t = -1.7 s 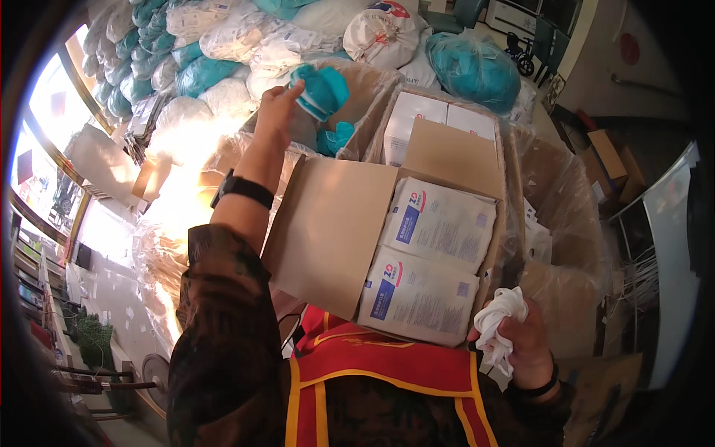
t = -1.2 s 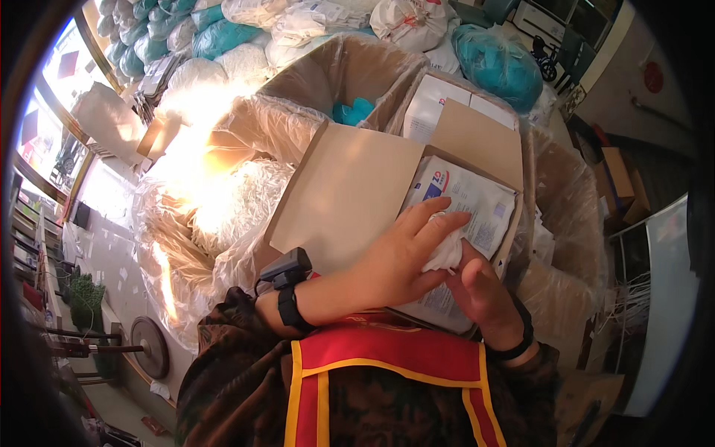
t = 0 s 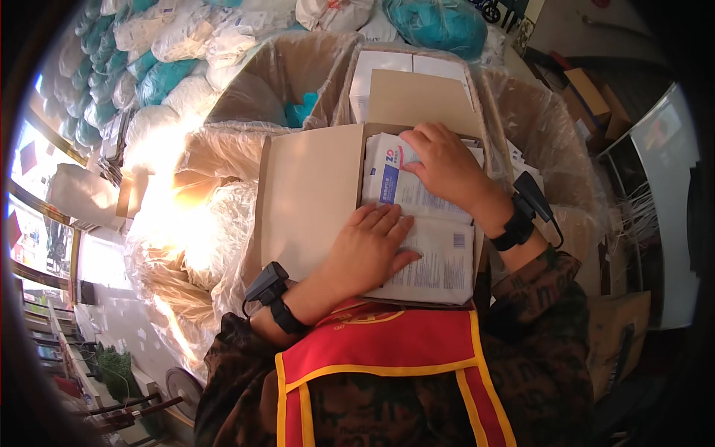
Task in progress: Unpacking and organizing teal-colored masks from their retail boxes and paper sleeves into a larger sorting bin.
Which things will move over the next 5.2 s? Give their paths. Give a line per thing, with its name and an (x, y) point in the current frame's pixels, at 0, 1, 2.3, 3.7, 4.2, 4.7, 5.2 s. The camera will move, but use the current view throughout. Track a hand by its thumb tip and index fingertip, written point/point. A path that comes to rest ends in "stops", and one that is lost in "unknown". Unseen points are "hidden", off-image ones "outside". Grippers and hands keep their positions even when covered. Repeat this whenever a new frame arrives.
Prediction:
white printed mask sleeves: (419, 179) (419, 183) (420, 158) (407, 214) (424, 276) (411, 245) (429, 250)
folded teal masks: hidden hidden (373, 245) (425, 206) (389, 217) (355, 226) (415, 234)
left hand: (411, 254)/(409, 219) (388, 156)/(388, 152) (360, 114)/(360, 121) (353, 144)/(348, 150) (376, 256)/(400, 207) (386, 246)/(365, 193) (395, 247)/(384, 218)
right hand: (410, 164)/(406, 137) (424, 162)/(429, 149) (394, 308)/(396, 303) (425, 283)/(434, 276) (423, 221)/(430, 214) (454, 221)/(476, 160) (478, 238)/(487, 223)

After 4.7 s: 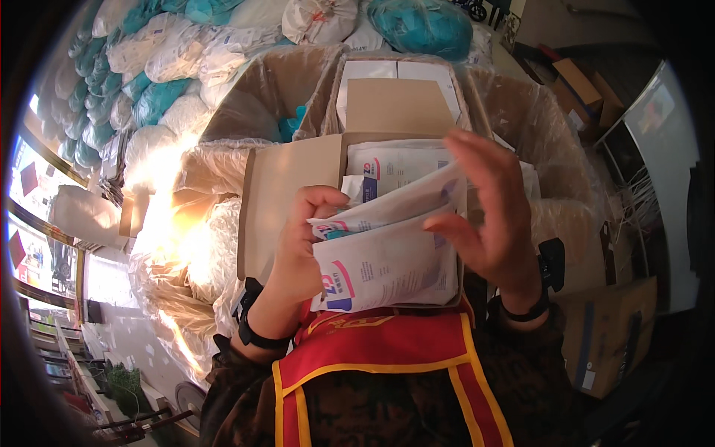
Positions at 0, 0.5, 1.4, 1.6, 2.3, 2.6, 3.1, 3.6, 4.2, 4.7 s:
white printed mask sleeves: (389, 248) (410, 253) (560, 138) (529, 148) hidden hidden hidden hidden hidden hidden
folded teal masks: (338, 232) (399, 238) (355, 155) (393, 167) (373, 188) (302, 231) (259, 276) (347, 272) (369, 271) (370, 281)
white printed mask sleeves: (396, 269) (396, 269) (396, 269) (396, 269) (396, 269) (396, 269) (398, 263) (401, 245) (409, 242) (414, 253)
left hand: (369, 251)/(347, 200) (379, 252)/(368, 224) (324, 164)/(308, 158) (368, 179)/(348, 171) (302, 171)/(333, 170) (217, 167)/(242, 197) (224, 200)/(233, 212) (363, 213)/(355, 213) (377, 218)/(366, 219) (371, 210)/(368, 218)
right hand: (432, 223)/(447, 161) (464, 239)/(473, 224) (579, 172)/(575, 170) (493, 176)/(492, 150) (431, 176)/(435, 167) (360, 243)/(357, 218) (402, 251)/(405, 224) (413, 231)/(421, 212) (409, 219)/(419, 212) (388, 226)/(394, 218)

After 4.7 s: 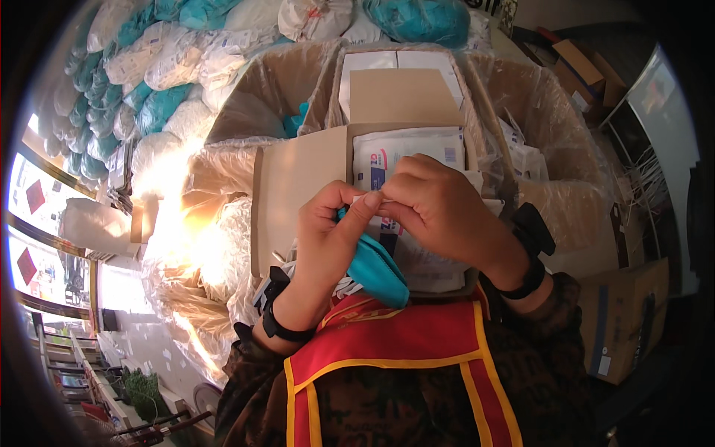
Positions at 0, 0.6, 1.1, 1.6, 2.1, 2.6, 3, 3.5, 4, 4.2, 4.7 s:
folded teal masks: (377, 268) (333, 250) (352, 259) (347, 243) (339, 277) (353, 296) (376, 287) (364, 301) (365, 285) (365, 284) (351, 293)
white printed mask sleeves: (419, 237) (393, 226) (418, 239) (415, 252) (418, 235) (429, 254) (422, 247) (448, 222) (390, 219) (389, 220) (399, 232)
left hand: (373, 197)/(371, 206) (331, 176)/(333, 181) (365, 203)/(369, 202) (333, 174)/(335, 178) (356, 214)/(359, 196) (391, 247)/(402, 223) (390, 243)/(386, 205) (386, 258)/(391, 232) (366, 253)/(375, 223) (367, 249)/(370, 213) (374, 253)/(380, 215)
right hand: (391, 212)/(396, 204) (414, 269)/(412, 256) (391, 205)/(397, 190) (395, 296)/(397, 292) (416, 199)/(424, 192) (413, 215)/(418, 208) (407, 239)/(411, 231) (395, 258)/(393, 252) (476, 245)/(474, 233) (481, 247)/(479, 238) (474, 255)/(470, 246)

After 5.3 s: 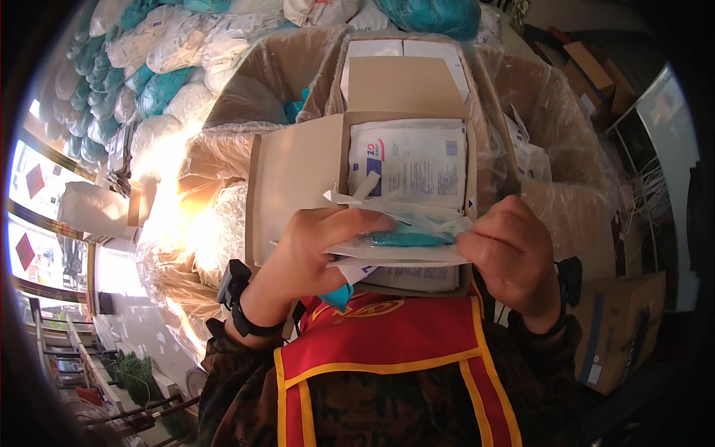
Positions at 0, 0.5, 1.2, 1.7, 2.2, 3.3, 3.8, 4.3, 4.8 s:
folded teal masks: (337, 296) (344, 289) (349, 280) (300, 266) (330, 249) (317, 274) (334, 237) (213, 270) (247, 278)
white printed mask sleeves: (400, 237) (406, 227) (468, 242) (547, 179) (530, 145) hidden hidden hidden hidden
folded teal masks: (409, 237) (404, 223) (402, 230) (318, 154) (369, 137) (378, 172) (347, 222) (202, 253) (252, 270)
white printed mask sleeves: (413, 277) (413, 277) (413, 277) (413, 277) (413, 277) (413, 277) (413, 277) (413, 277) (390, 250)
left hand: (372, 259)/(382, 225) (362, 247)/(369, 221) (364, 231)/(368, 214) (277, 180)/(272, 174) (327, 168)/(318, 159) (294, 162)/(321, 154) (298, 145)/(333, 154) (129, 204)/(154, 234) (221, 208)/(222, 213)
right hand: (472, 254)/(468, 246) (485, 243)/(489, 235) (514, 245)/(520, 238) (577, 189)/(574, 188) (562, 146)/(563, 134) (453, 168)/(467, 158) (375, 260)/(381, 255) (401, 228)/(400, 199) (399, 234)/(401, 218)

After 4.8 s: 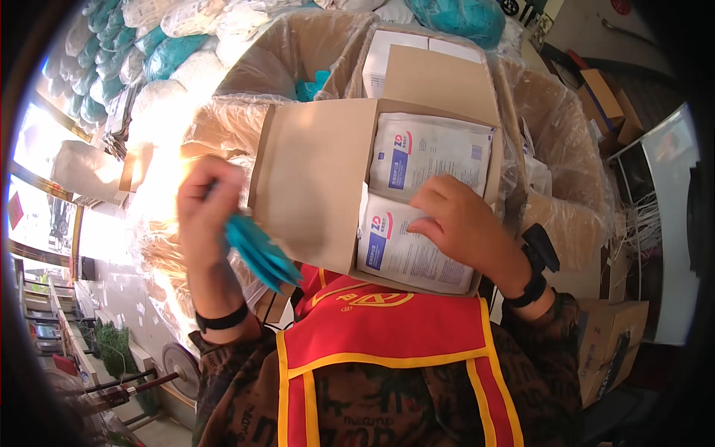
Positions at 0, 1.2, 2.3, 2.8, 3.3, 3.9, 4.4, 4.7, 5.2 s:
folded teal masks: (259, 257) (358, 267) (335, 243) (353, 272) (353, 277) (335, 258) (361, 273) (323, 231) (307, 263)
folded teal masks: (266, 248) (377, 260) (347, 241) (366, 269) (368, 275) (348, 255) (374, 270) (335, 228) (323, 262)
white printed mask sleeves: (411, 242) (431, 216) (424, 194) (436, 250) (433, 256) (425, 230) (430, 237) (444, 216) (439, 219)
folded teal masks: hidden hidden (403, 273) hidden hidden hidden hidden (413, 217) hidden
left hand: (240, 176)/(239, 181) (396, 186)/(393, 181) (353, 154)/(350, 164) (394, 200)/(390, 195) (388, 188)/(386, 195) (374, 183)/(375, 182) (398, 199)/(398, 198) (339, 148)/(342, 154) (349, 200)/(356, 170)
right hand: (418, 228)/(423, 212) (443, 195)/(449, 193) (427, 318)/(423, 308) (428, 209)/(440, 193) (409, 224)/(420, 219) (443, 253)/(445, 240) (425, 211)/(437, 207) (409, 317)/(417, 315) (455, 208)/(468, 202)

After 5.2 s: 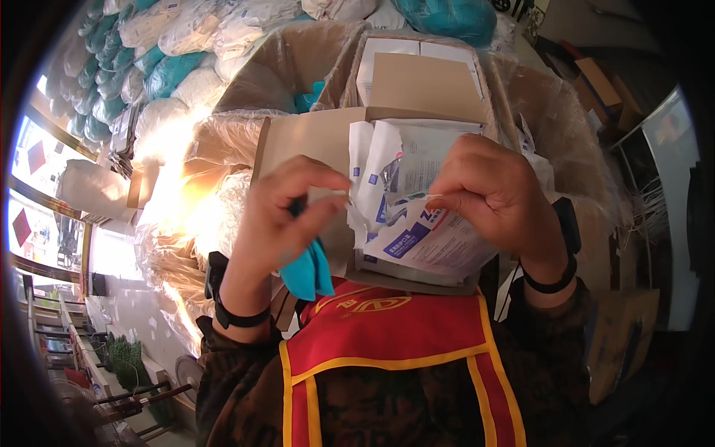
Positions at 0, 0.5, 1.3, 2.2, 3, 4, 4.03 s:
folded teal masks: (302, 268) (332, 299) (318, 280) (325, 271) (335, 264) (289, 260) (299, 258)
folded teal masks: (316, 266) (349, 295) (335, 281) (342, 269) (351, 260) (305, 254) (315, 251)
white printed mask sleeves: (422, 218) (409, 227) (430, 224) (454, 203) (438, 192) (478, 180) (479, 179)
folded teal masks: hidden hidden hidden (378, 175) (361, 156) (341, 189) (346, 193)
left hand: (338, 206)/(341, 178) (402, 258)/(407, 219) (372, 242)/(387, 193) (355, 201)/(352, 189) (344, 171)/(344, 166) (285, 180)/(282, 167) (293, 180)/(290, 168)
right hand: (436, 206)/(448, 198) (404, 241)/(410, 229) (488, 198)/(488, 192) (513, 204)/(514, 201) (505, 198)/(506, 199) (542, 194)/(542, 193) (542, 194)/(543, 193)

